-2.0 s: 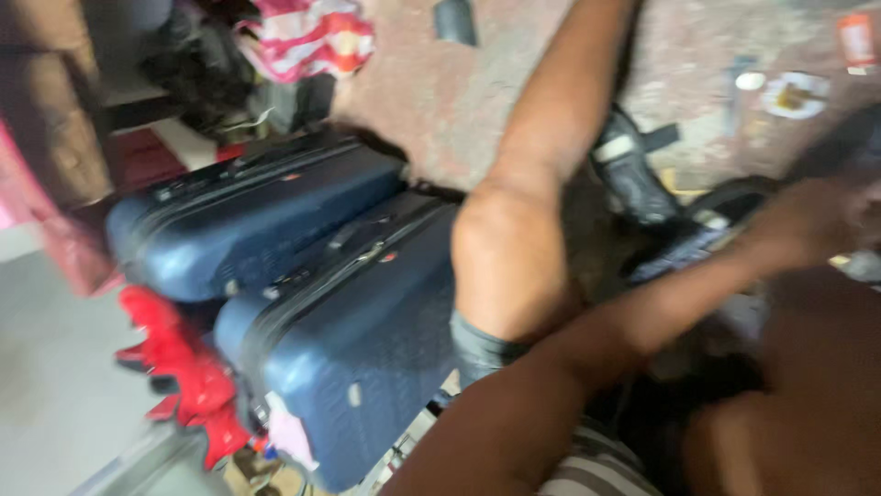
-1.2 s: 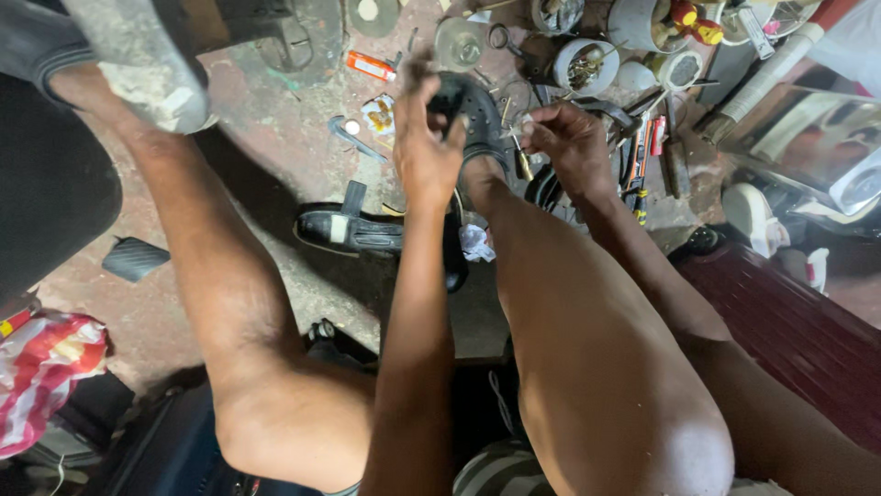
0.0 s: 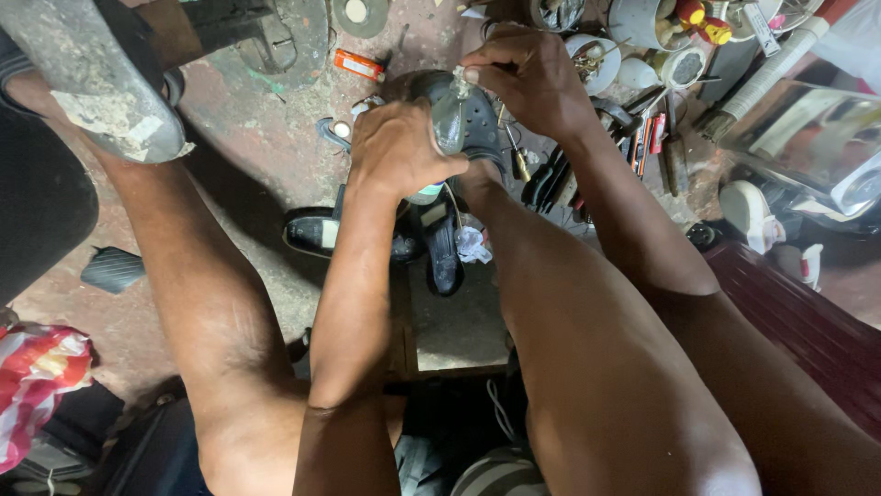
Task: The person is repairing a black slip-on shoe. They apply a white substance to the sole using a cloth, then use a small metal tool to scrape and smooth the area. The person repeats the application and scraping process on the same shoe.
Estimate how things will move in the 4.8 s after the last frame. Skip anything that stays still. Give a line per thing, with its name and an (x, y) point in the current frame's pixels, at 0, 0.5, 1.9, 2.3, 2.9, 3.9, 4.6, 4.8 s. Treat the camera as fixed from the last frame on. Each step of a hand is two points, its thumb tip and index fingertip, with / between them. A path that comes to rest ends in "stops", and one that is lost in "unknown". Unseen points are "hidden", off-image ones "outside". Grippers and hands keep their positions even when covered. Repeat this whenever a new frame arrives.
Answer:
black slip-on shoe: (440, 241) (440, 241) (407, 271) outside outside outside outside outside
small white cloth: (467, 74) (464, 69) (653, 268) outside outside outside outside outside
small clear bottle: (445, 131) (443, 95) (425, 152) stops
left hand: (461, 165)/(422, 120) (454, 121)/(423, 68) (380, 278)/(332, 237) outside outside outside outside outside
right hand: (474, 74)/(470, 61) (474, 66)/(471, 54) (668, 270)/(655, 254) outside outside outside outside outside

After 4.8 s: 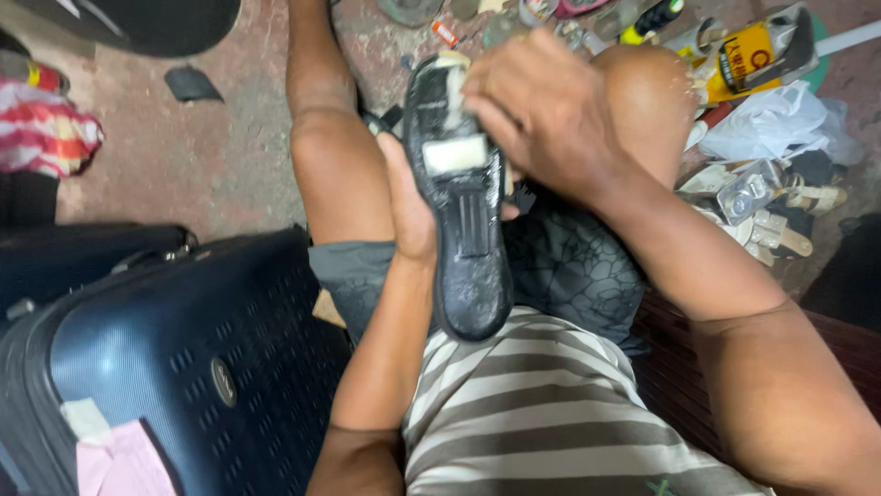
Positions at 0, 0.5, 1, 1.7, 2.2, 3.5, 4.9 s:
black slip-on shoe: (460, 200) (442, 157) (428, 125) (444, 124) (435, 127) (464, 180) (421, 135)
small white cloth: (456, 102) (428, 203) (423, 225) (462, 207) (452, 223) (425, 74) (468, 212)
left hand: (378, 142)/(484, 136) (365, 102)/(472, 86) (327, 67)/(450, 31) (367, 52)/(457, 64) (356, 59)/(442, 66) (396, 125)/(480, 115) (343, 82)/(429, 69)
right hand: (470, 108)/(473, 99) (444, 201)/(446, 195) (441, 244)/(429, 226) (472, 206)/(477, 208) (472, 226)/(463, 218) (451, 84)/(444, 74) (479, 203)/(476, 201)

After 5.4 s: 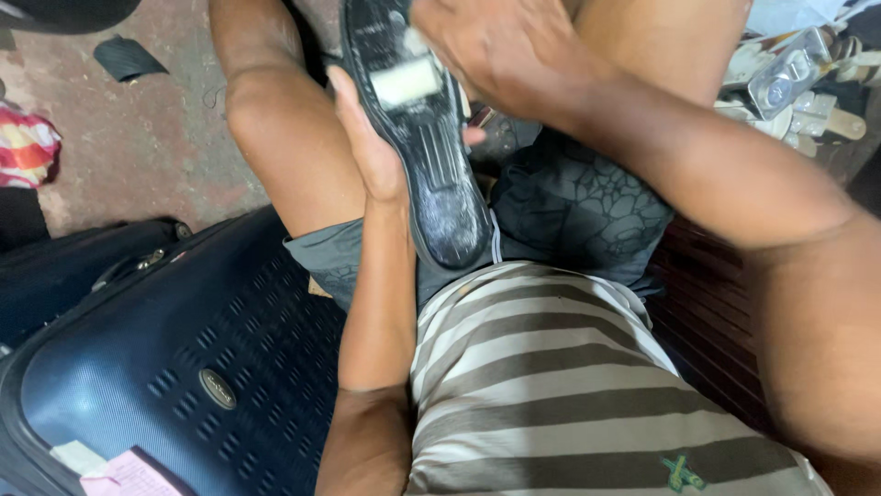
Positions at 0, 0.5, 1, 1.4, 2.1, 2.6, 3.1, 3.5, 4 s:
black slip-on shoe: (421, 131) (410, 139) (334, 116) (312, 83) (403, 48) (506, 103) (451, 219) (446, 225) (470, 208)
small white cloth: (416, 41) (409, 116) (617, 51) hidden hidden hidden hidden hidden hidden
small metal scraping tool: hidden hidden hidden hidden hidden (656, 27) (558, 20) (507, 41) (517, 41)
left hand: (326, 77)/(428, 62) (333, 62)/(409, 49) (257, 68)/(336, 34) (209, 36)/(312, 4) outside outside (411, 85)/(441, 54) (403, 79)/(413, 32) (434, 63)/(441, 12)
right hand: (427, 38)/(439, 33) (450, 101)/(439, 89) (642, 47)/(646, 44) (586, 132)/(591, 120) (589, 104)/(593, 106) (682, 18)/(680, 21) (603, 43)/(596, 25) (560, 63)/(556, 47) (560, 59)/(538, 29)

